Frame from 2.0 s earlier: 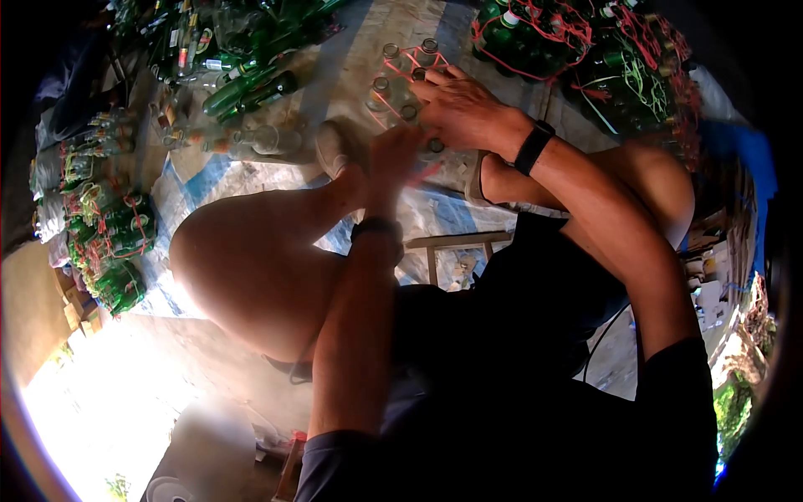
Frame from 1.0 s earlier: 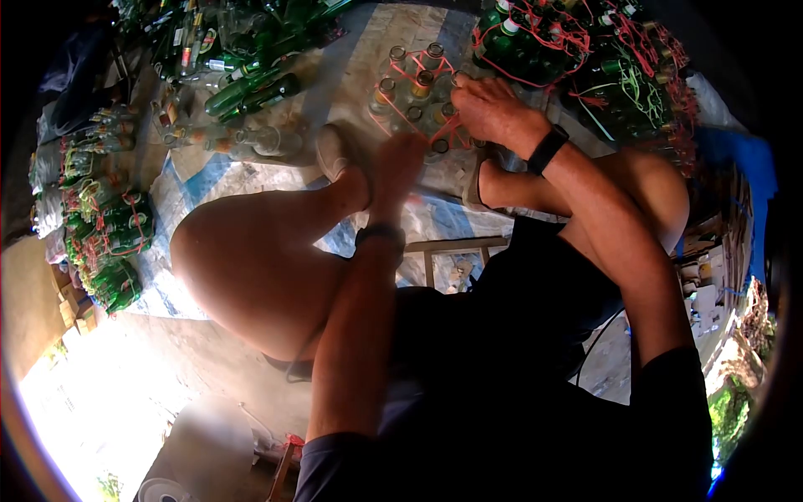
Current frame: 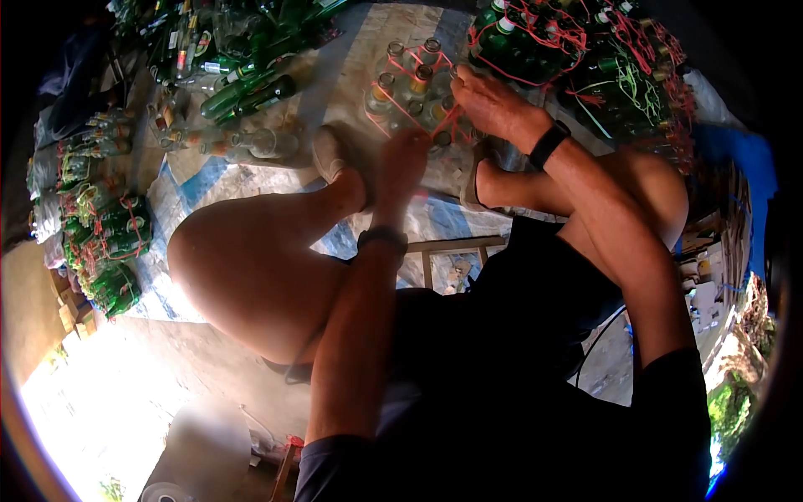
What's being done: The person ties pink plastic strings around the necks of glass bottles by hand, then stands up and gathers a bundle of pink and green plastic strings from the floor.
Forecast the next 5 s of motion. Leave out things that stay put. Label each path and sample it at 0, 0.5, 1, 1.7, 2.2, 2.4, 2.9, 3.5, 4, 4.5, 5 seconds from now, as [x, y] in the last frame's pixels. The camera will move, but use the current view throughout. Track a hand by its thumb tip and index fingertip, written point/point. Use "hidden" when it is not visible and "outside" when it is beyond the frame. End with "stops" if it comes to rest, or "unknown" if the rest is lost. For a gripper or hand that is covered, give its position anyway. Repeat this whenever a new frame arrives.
left hand: [424, 136]/[424, 133] [435, 125]/[430, 128] [430, 137]/[431, 132] [421, 138]/[423, 138] [416, 141]/[420, 139] [414, 142]/[418, 139] [416, 143]/[419, 141] [409, 144]/[411, 144] [408, 137]/[402, 139] [406, 136]/[400, 134] [404, 125]/[399, 130]
right hand: [474, 95]/[462, 86] [473, 90]/[464, 82] [451, 95]/[451, 89] [455, 97]/[453, 93] [451, 98]/[447, 87] [457, 98]/[456, 93] [450, 114]/[443, 103] [437, 114]/[432, 92] [425, 133]/[431, 99] [417, 127]/[429, 99] [426, 122]/[428, 105]

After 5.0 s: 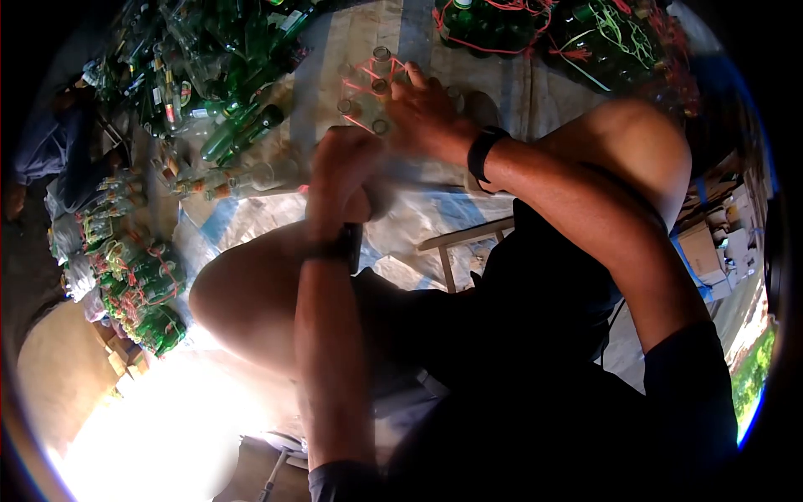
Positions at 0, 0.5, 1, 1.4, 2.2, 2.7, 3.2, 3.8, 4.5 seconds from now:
bundle of clear glass bottles tied with pink string: [380, 102] [380, 102] [380, 102] [380, 102] [380, 102] [380, 102] [380, 102] [380, 121] [376, 114]
left hand: [375, 138]/[374, 143] [379, 104]/[376, 104] [367, 113]/[364, 113] [364, 123]/[360, 121] [366, 132]/[365, 129] [375, 146]/[376, 141] [392, 163]/[386, 159] [388, 163]/[393, 157] [382, 158]/[383, 157]
right hand: [401, 125]/[399, 107] [398, 118]/[394, 98] [400, 122]/[400, 95] [401, 124]/[400, 97] [451, 107]/[447, 85] [450, 91]/[443, 76] [440, 80]/[426, 67] [398, 125]/[382, 124] [391, 147]/[387, 151]

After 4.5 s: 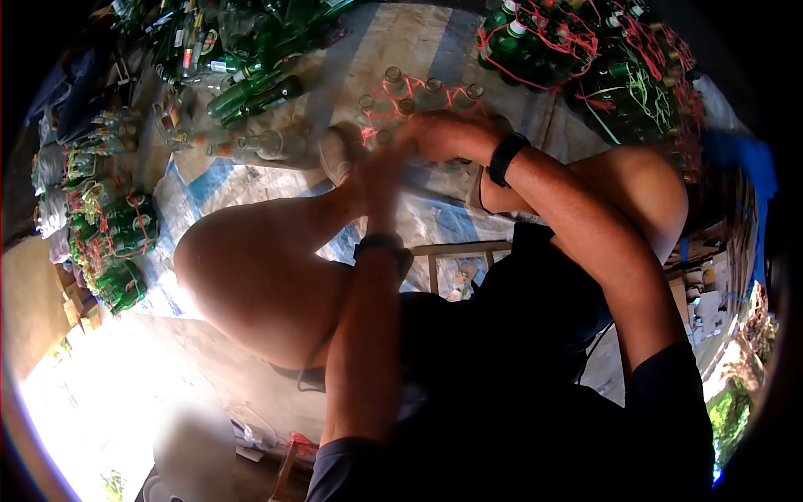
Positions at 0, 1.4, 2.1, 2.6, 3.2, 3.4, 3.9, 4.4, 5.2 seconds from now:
right hand: [419, 146]/[413, 149] [420, 117]/[420, 113] [410, 93]/[403, 96] [403, 93]/[404, 91] [407, 89]/[404, 87] [404, 94]/[401, 87] [410, 95]/[406, 98] [425, 102]/[408, 103] [428, 104]/[409, 105]

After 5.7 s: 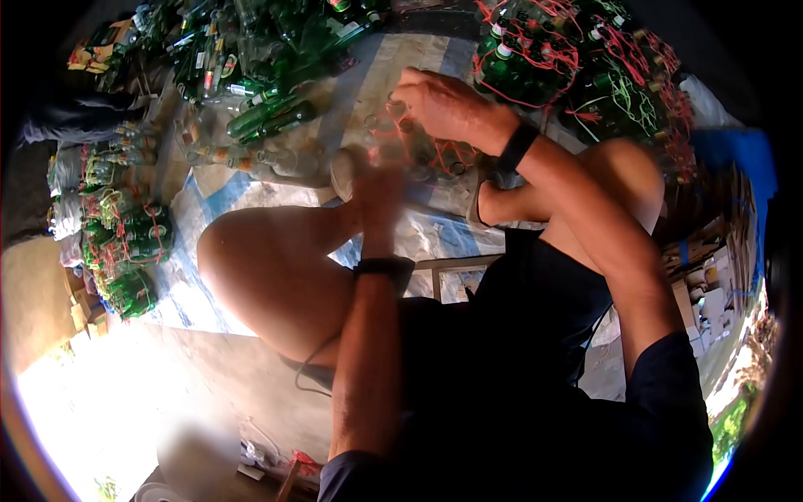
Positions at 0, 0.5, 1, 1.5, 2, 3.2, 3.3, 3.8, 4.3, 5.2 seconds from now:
left hand: [399, 168]/[400, 171] [399, 173]/[398, 172] [403, 166]/[403, 164] [402, 158]/[402, 158] [403, 157]/[404, 159] [405, 161]/[403, 165] [407, 161]/[404, 169] [403, 153]/[393, 160] [401, 149]/[395, 154] [403, 142]/[399, 148]
right hand: [419, 107]/[404, 102] [493, 64]/[482, 49] [494, 104]/[479, 85] [492, 115]/[479, 99] [480, 124]/[469, 118] [479, 136]/[466, 132] [481, 134]/[467, 130] [471, 135]/[458, 130] [473, 120]/[468, 115] [469, 27]/[462, 16]

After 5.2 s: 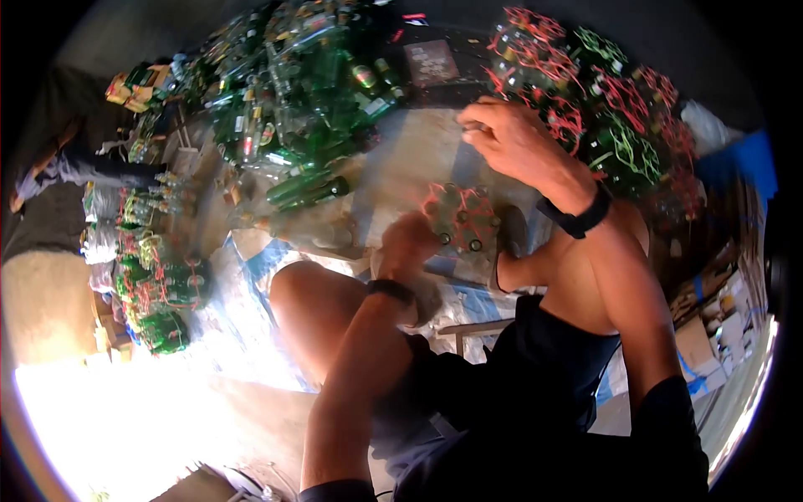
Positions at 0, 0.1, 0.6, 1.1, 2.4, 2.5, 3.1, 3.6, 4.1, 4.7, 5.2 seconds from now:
bundle of clear glass bottles tied with pink string: [457, 220] [457, 220] [457, 220] [457, 220] [457, 220] [457, 220] [457, 220] [437, 215] [445, 223] [439, 216] [436, 197]
left hand: [426, 226]/[423, 230] [423, 228]/[420, 232] [419, 224]/[418, 223] [424, 236]/[420, 232] [420, 208]/[418, 201] [409, 200]/[404, 197] [394, 187]/[394, 195] [426, 230]/[430, 237] [424, 243]/[424, 250] [416, 219]/[417, 231] [401, 194]/[403, 205]
right hand: [474, 129]/[469, 118] [465, 134]/[459, 123] [495, 130]/[490, 114] [497, 147]/[488, 129] [524, 119]/[507, 104] [523, 113]/[506, 100] [482, 141]/[468, 127] [466, 203]/[445, 177] [468, 225]/[454, 203] [452, 206]/[450, 199] [443, 182]/[448, 180]

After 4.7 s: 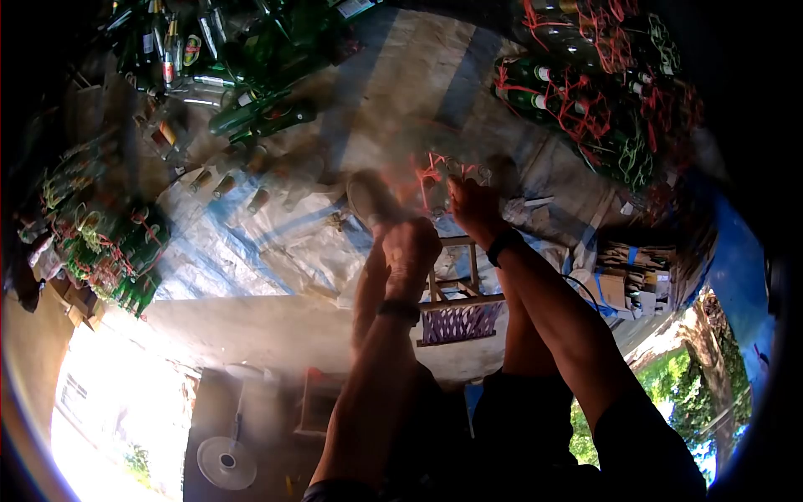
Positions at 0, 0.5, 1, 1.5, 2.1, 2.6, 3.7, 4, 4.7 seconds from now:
bundle of clear glass bottles tied with pink string: [433, 173] [440, 175] [453, 119] [476, 13] outside outside outside stops
left hand: [427, 223]/[425, 230] [427, 230]/[425, 235] [462, 172]/[458, 184] [485, 11]/[483, 25] outside unknown
right hand: [456, 189]/[453, 177] [463, 196]/[468, 193] [492, 151]/[498, 142] [528, 22]/[529, 21] outside outside outside stops

